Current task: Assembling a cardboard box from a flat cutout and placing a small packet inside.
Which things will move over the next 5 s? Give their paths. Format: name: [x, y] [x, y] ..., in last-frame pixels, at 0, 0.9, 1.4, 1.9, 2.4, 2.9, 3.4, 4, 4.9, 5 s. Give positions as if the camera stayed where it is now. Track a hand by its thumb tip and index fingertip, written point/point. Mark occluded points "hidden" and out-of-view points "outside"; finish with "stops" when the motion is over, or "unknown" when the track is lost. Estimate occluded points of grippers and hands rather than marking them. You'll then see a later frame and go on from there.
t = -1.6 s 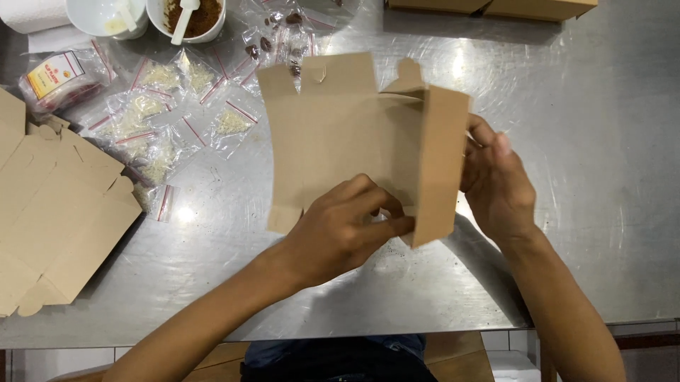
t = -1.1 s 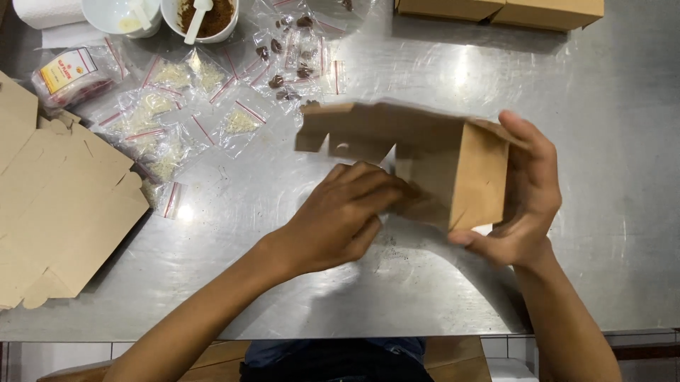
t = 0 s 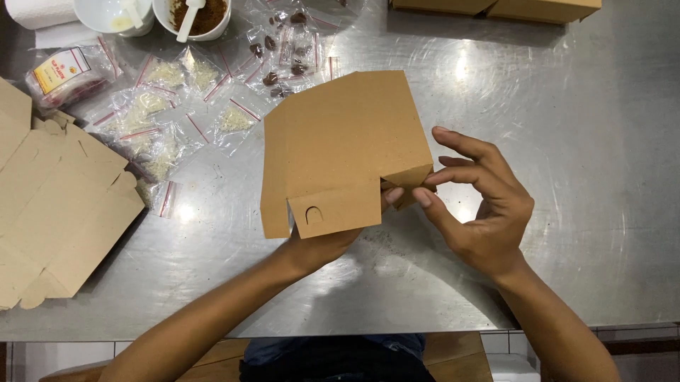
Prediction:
brown cardboard box with hinged lid: [346, 152] [358, 157] [356, 161] [347, 163] [353, 167] [349, 160] [345, 158] [364, 146] [401, 139] [388, 138]
left hand: [329, 157]/[364, 134] [344, 168]/[375, 144] [360, 180]/[383, 150] [376, 186]/[389, 151] [394, 203]/[394, 159] [402, 206]/[390, 159] [398, 201]/[387, 159] [397, 196]/[378, 158] [343, 172]/[355, 116] [342, 170]/[349, 111]
right hand: [416, 189]/[428, 178] [434, 180]/[450, 180] [428, 183]/[445, 184] [421, 208]/[451, 160] [380, 211]/[422, 138] [389, 195]/[420, 152] [386, 193]/[415, 155] [388, 189]/[434, 136] [404, 169]/[462, 124] [386, 186]/[439, 130]

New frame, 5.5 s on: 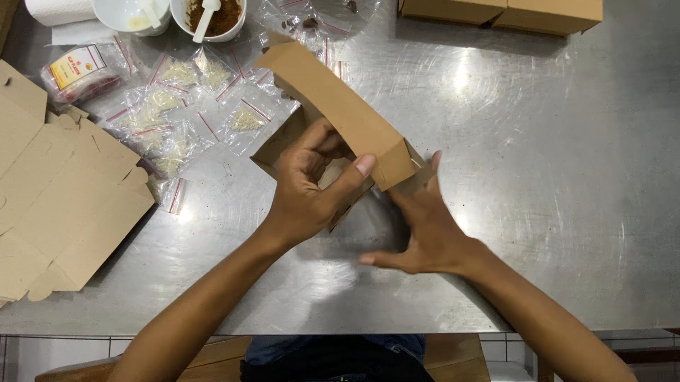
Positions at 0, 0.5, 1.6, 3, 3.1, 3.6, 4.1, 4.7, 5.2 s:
brown cardboard box with hinged lid: [338, 125] [335, 126] [290, 126] [274, 118] [274, 118] [277, 119] [276, 117] [268, 123] [264, 121]
left hand: [373, 160]/[369, 111] [393, 186]/[376, 127] [345, 142]/[334, 126] [320, 134]/[317, 119] [322, 134]/[316, 116] [332, 131]/[319, 116] [330, 127]/[322, 114] [336, 128]/[327, 120] [335, 128]/[322, 123]
right hand: [357, 263]/[367, 164] [422, 178]/[428, 168] [363, 121]/[368, 121] [355, 127]/[352, 107] [352, 128]/[352, 107] [350, 129]/[350, 111] [342, 127]/[346, 113] [336, 131]/[335, 115] [331, 143]/[355, 90]

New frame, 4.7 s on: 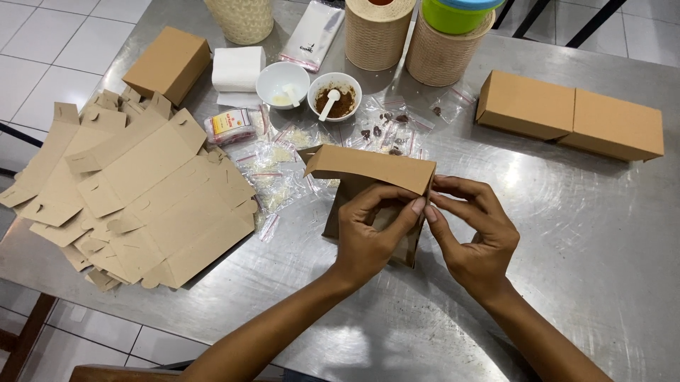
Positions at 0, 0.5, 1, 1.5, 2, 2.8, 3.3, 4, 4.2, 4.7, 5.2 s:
brown cardboard box with hinged lid: [376, 189] [370, 186] [368, 181] [387, 179] [431, 188] [448, 193] [457, 187] [457, 193] [461, 193] [457, 194] [407, 194]
left hand: [431, 202]/[424, 195] [427, 202]/[417, 196] [424, 199]/[413, 192] [432, 216]/[421, 184] [397, 179]/[363, 138] [395, 186]/[401, 178] [413, 196]/[414, 185] [419, 200]/[420, 190] [422, 202]/[421, 188] [416, 196]/[404, 182] [360, 159]/[361, 149]
right hand: [426, 205]/[430, 192] [416, 213]/[448, 177] [418, 210]/[448, 176] [435, 202]/[465, 164] [495, 170]/[508, 141] [410, 214]/[418, 212] [447, 194]/[454, 199] [432, 204]/[436, 205] [429, 206]/[434, 207] [430, 209]/[420, 197] [442, 207]/[465, 168]

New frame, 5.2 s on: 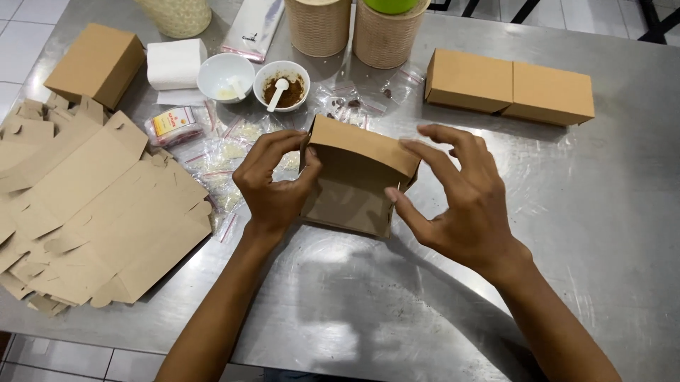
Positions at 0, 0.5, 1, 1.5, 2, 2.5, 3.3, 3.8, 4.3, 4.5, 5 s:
brown cardboard box with hinged lid: [356, 177] [351, 180] [349, 185] [352, 185] [350, 189] [361, 199] [345, 208] [355, 207] [361, 193] stops
small clear packet with a dark brown piece: [392, 91] [392, 91] [392, 91] [392, 91] [392, 91] [392, 91] [385, 89] [387, 82] [343, 214] [358, 225] [365, 237]
left hand: [306, 146]/[306, 136] [306, 145]/[307, 142] [299, 142]/[299, 147] [321, 142]/[298, 132] [314, 142]/[300, 129] [351, 175]/[346, 136] [336, 172]/[330, 132] [335, 167]/[325, 133] [326, 166]/[315, 138] stops
right hand: [390, 187]/[406, 145] [396, 182]/[395, 143] [382, 193]/[386, 154] [394, 177]/[398, 144] [408, 157]/[397, 161] [415, 161]/[406, 164] [392, 88]/[408, 85] [395, 87]/[393, 85] [359, 225]/[347, 215] [370, 238]/[363, 232] [380, 241]/[365, 237]

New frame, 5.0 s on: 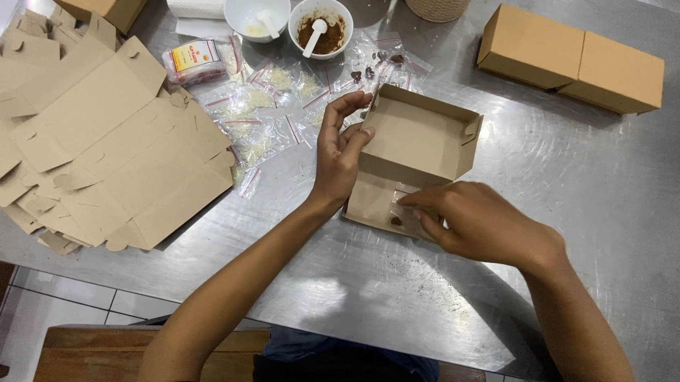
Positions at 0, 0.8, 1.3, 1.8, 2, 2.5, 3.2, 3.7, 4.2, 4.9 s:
small clear packet with a dark brown piece: [402, 210] [385, 209] [390, 209] [400, 213] [400, 207] [401, 205] [400, 214] [399, 217] [403, 213] [403, 206]
small clear packet of pale shreds: [314, 120] [314, 120] [321, 119] [327, 118] [329, 123] [330, 127] [344, 120] [387, 178] [382, 199] [379, 212]
left hand: [369, 128]/[359, 92] [367, 128]/[360, 94] [339, 89]/[342, 80] [339, 130]/[328, 105] [339, 132]/[338, 117] [336, 138]/[326, 113] [344, 113]/[339, 106] [400, 168]/[390, 164] [395, 181]/[386, 179] [389, 185]/[396, 118]
right hand: [418, 216]/[400, 209] [397, 231]/[384, 217] [395, 226]/[391, 222] [402, 240]/[406, 227] [405, 240]/[399, 206] [410, 233]/[400, 199] [404, 233]/[413, 222] [404, 236]/[417, 228] [404, 238]/[422, 241] [396, 230]/[391, 227]

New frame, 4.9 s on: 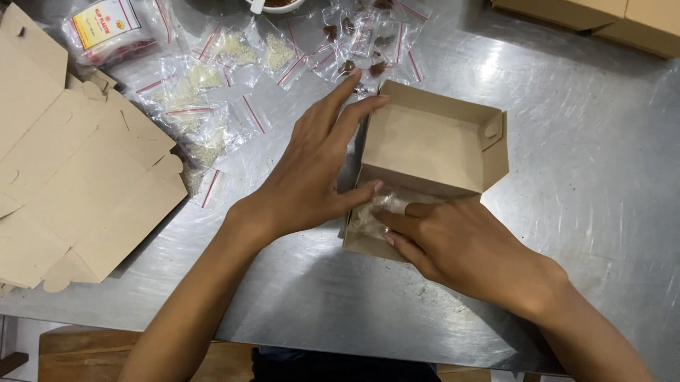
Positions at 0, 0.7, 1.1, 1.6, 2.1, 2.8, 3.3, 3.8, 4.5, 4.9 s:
brown cardboard box with hinged lid: [425, 175] [426, 177] [427, 165] [430, 129] [487, 70] [444, 71] [421, 102] [441, 113] [416, 128] [418, 113]
small clear packet with a dark brown piece: [399, 209] [409, 221] [409, 219] [402, 180] [425, 137] hidden hidden hidden hidden hidden
small clear packet of pale shreds: [371, 215] [375, 212] [371, 210] [371, 164] [387, 111] hidden hidden hidden hidden hidden
left hand: [381, 186]/[385, 101] [381, 184]/[389, 102] [395, 170]/[379, 69] [362, 241]/[343, 153] [392, 160]/[361, 62] [415, 184]/[300, 68] [417, 196]/[308, 59] [426, 209]/[349, 70] [423, 216]/[327, 75] [427, 202]/[416, 162]
right hand: [392, 239]/[387, 232] [490, 113]/[485, 97] [503, 99]/[492, 72] [538, 82]/[533, 57] [613, 47]/[616, 32] [499, 139]/[558, 73] [460, 163]/[518, 120] [472, 173]/[558, 114] [445, 203]/[520, 159] [470, 186]/[507, 127]

